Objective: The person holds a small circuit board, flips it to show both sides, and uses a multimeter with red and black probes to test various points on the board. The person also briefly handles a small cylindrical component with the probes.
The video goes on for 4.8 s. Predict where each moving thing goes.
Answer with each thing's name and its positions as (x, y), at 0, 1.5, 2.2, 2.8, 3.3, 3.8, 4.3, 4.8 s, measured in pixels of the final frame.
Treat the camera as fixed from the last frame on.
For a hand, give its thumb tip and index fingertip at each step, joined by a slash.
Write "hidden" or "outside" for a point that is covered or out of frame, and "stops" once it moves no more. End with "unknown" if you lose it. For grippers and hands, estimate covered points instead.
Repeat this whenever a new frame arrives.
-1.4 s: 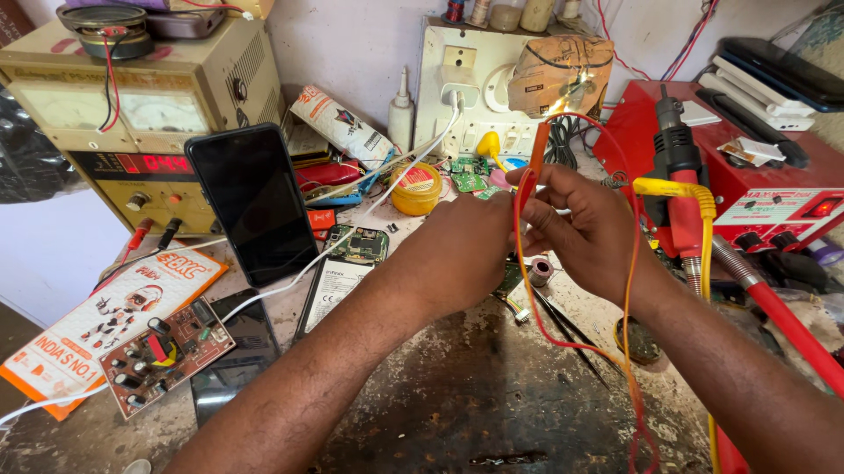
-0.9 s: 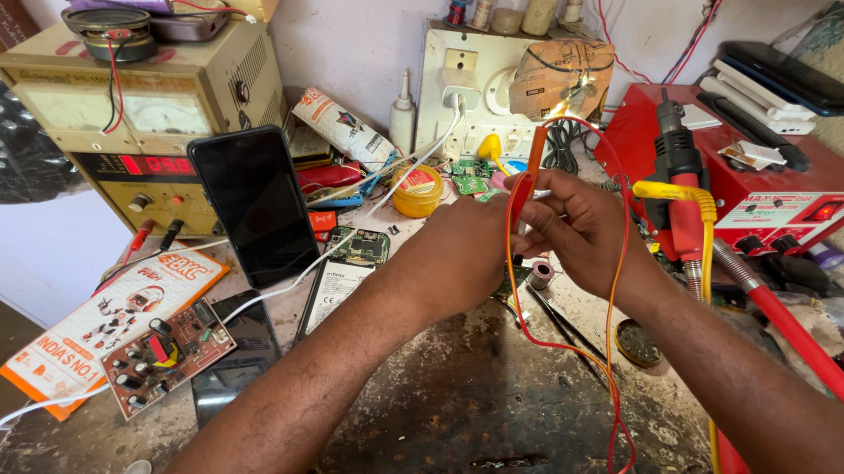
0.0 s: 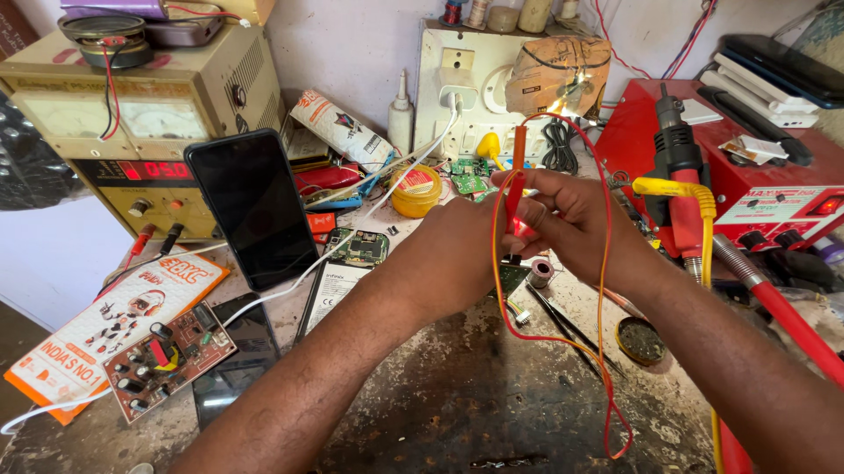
red test probe: (514, 198) (510, 203) (492, 201) (465, 224) (472, 232) stops
orange test probe: (520, 150) (600, 231) (603, 240) (600, 238) (601, 234) (604, 235) (595, 239) (604, 234)
left hand: (518, 252)/(506, 229) (513, 245)/(499, 218) (509, 239)/(492, 231) (498, 252)/(493, 238) (498, 257)/(497, 244) stops
right hand: (517, 203)/(497, 180) (563, 254)/(557, 239) (561, 257)/(558, 244) (561, 256)/(558, 243) (564, 252)/(563, 237) (564, 254)/(563, 238) (556, 256)/(556, 240) (564, 251)/(564, 237)

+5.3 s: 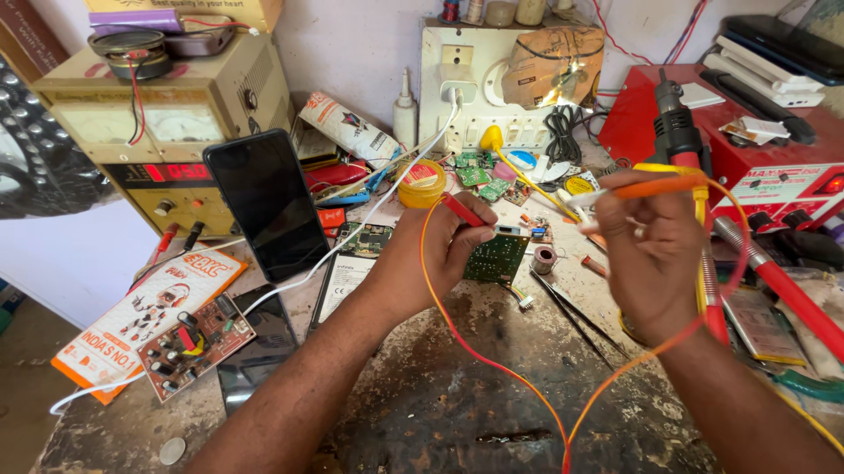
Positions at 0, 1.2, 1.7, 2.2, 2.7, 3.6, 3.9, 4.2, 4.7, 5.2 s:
green and brown circuit board with ribbon cable: (497, 257) hidden (458, 279) (464, 223) (475, 201) (473, 208) (471, 208) (470, 209) (465, 229) (451, 233)
red test probe: (463, 211) (503, 291) hidden hidden hidden hidden hidden (559, 186) stops
orange test probe: (653, 187) (564, 297) hidden hidden hidden hidden hidden hidden (584, 242) (584, 242)
left hand: (488, 230)/(484, 220) (483, 295)/(493, 265) (470, 326)/(432, 228) (477, 273)/(440, 179) (482, 235)/(466, 197) (470, 221)/(455, 174) (469, 222)/(451, 176) (470, 222)/(446, 172) (438, 202)/(449, 207) (434, 208)/(445, 211)
right hand: (600, 198)/(605, 179) (501, 309)/(519, 296) (585, 225)/(555, 199) (528, 211)/(531, 190) (500, 247)/(505, 187) (505, 257)/(501, 186) (504, 257)/(493, 184) (509, 240)/(496, 187) (480, 300)/(472, 237) (618, 164)/(632, 164)

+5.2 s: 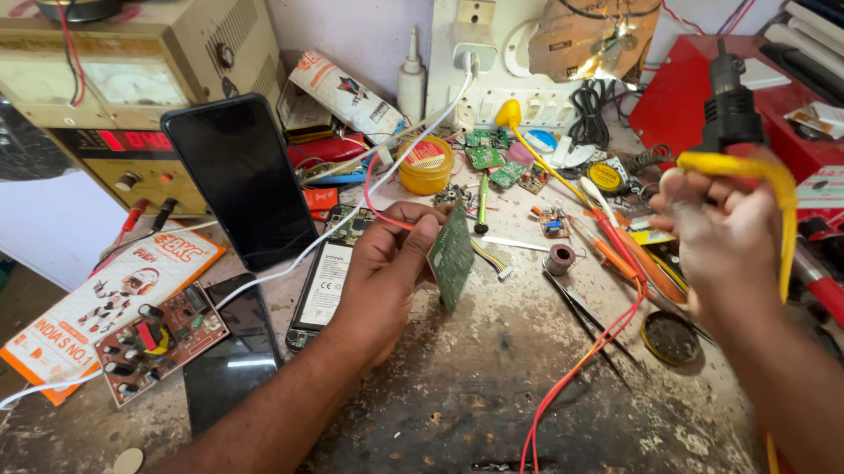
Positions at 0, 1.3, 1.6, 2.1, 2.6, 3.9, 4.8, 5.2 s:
green and brown circuit board with ribbon cable: (451, 255) (466, 285) (465, 284) (487, 296) (511, 299) (492, 301) (498, 274) (484, 283)
yellow soldering iron: (708, 163) outside (829, 378) (608, 285) (596, 229) (576, 246) (668, 307) (766, 403)
left hand: (430, 223)/(445, 226) (434, 250)/(445, 251) (432, 246)/(445, 247) (461, 273)/(472, 264) (468, 300)/(479, 239) (474, 287)/(484, 259) (480, 311)/(467, 227) (466, 299)/(465, 227)
right hand: (673, 172)/(687, 171) outside outside (511, 390)/(587, 295) (498, 365)/(571, 244) (507, 370)/(564, 239) (659, 351)/(680, 286) (769, 460)/(755, 405)

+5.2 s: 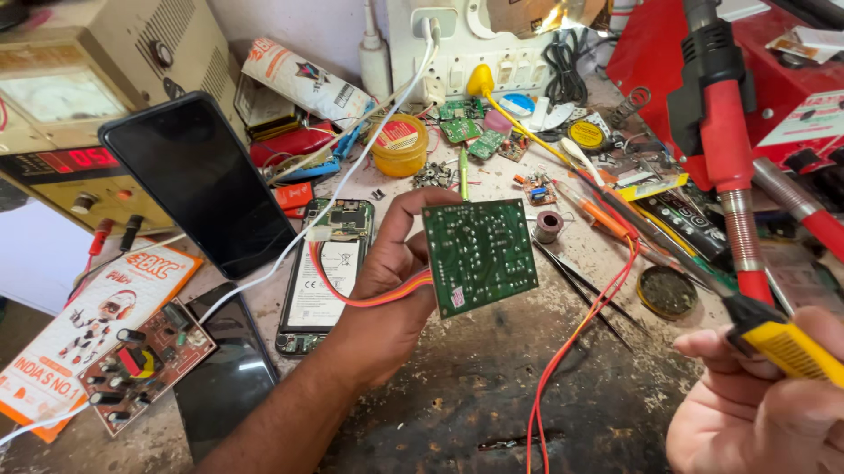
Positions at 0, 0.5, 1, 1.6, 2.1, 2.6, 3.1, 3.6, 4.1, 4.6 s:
green and brown circuit board with ribbon cable: (480, 257) (480, 253) (465, 250) (470, 253) (474, 258) (481, 267) (487, 269) (494, 271) (498, 263) (495, 261)
yellow soldering iron: (781, 341) (757, 347) (758, 364) (771, 344) (762, 333) (751, 332) (746, 328) (728, 327) (711, 327) (686, 325)
left hand: (464, 276)/(453, 201) (473, 268)/(483, 208) (451, 259)/(459, 186) (451, 266)/(467, 200) (450, 267)/(474, 212) (459, 272)/(491, 219) (474, 281)/(498, 213) (481, 271)/(496, 210) (477, 276)/(497, 203) (451, 291)/(489, 201)
right hand: (791, 399)/(771, 345) (787, 379)/(750, 353) (795, 368)/(750, 357) (792, 355)/(751, 358) (789, 360)/(740, 362) (790, 349)/(742, 357) (786, 352)/(735, 366) (768, 339)/(716, 357) (758, 331)/(692, 343) (727, 315)/(671, 335)

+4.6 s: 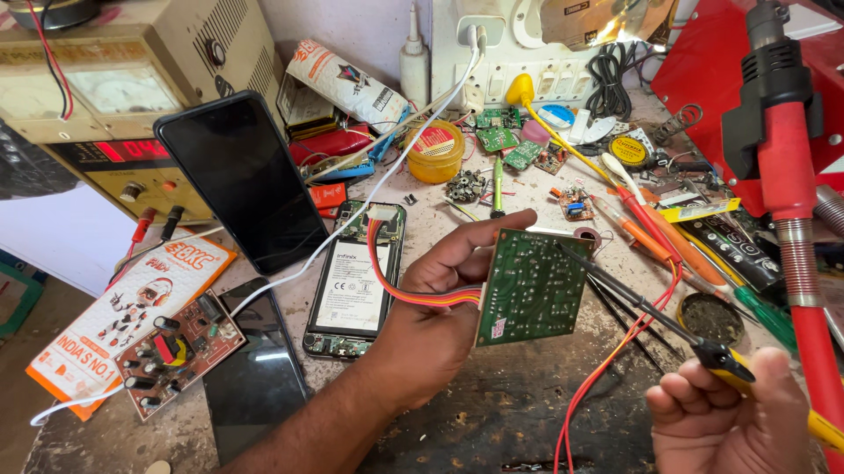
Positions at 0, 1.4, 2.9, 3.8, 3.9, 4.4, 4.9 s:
green and brown circuit board with ribbon cable: (533, 287) (467, 271) (465, 278) stops
yellow soldering iron: (733, 367) (713, 440) (720, 438) (723, 438) (721, 438) (718, 433) (728, 429)
left hand: (484, 315)/(530, 224) (444, 247)/(474, 242) (443, 253)/(475, 253) (445, 252)/(480, 250) stops
right hand: (782, 361)/(716, 376) (742, 432)/(714, 409) (748, 425)/(705, 406) (749, 419)/(705, 409) (752, 419)/(706, 409) (756, 416)/(705, 407) (759, 409)/(702, 404)

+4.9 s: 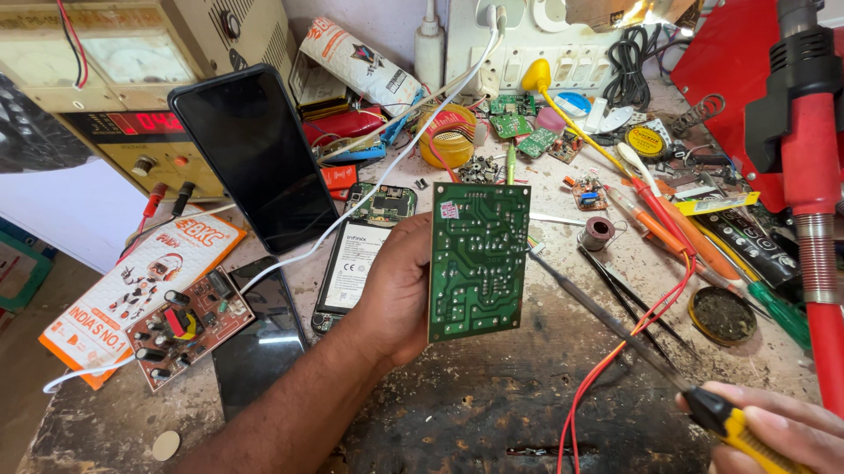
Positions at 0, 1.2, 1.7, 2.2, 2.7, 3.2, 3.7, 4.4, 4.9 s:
green and brown circuit board with ribbon cable: (479, 261) (476, 254) (486, 261) (484, 258) (485, 254) (484, 255) (483, 257) (483, 233) (485, 234)
yellow soldering iron: (728, 421) (725, 427) (790, 408) (790, 402) (764, 354) (768, 366) (772, 377) (681, 420) (675, 420)
left hand: (461, 232)/(495, 232) (457, 223)/(496, 217) (461, 232)/(503, 220) (456, 239)/(494, 228) (460, 234)/(493, 224) (457, 234)/(489, 228) (458, 235)/(491, 231) (459, 221)/(488, 202) (462, 226)/(492, 204)
right hand: (760, 403)/(703, 396) (732, 412)/(693, 387) (721, 406)/(684, 382) (712, 400)/(679, 379) (708, 397)/(675, 376) (706, 397)/(675, 377) (703, 400)/(673, 380) (689, 405)/(661, 387) (687, 407)/(659, 389)

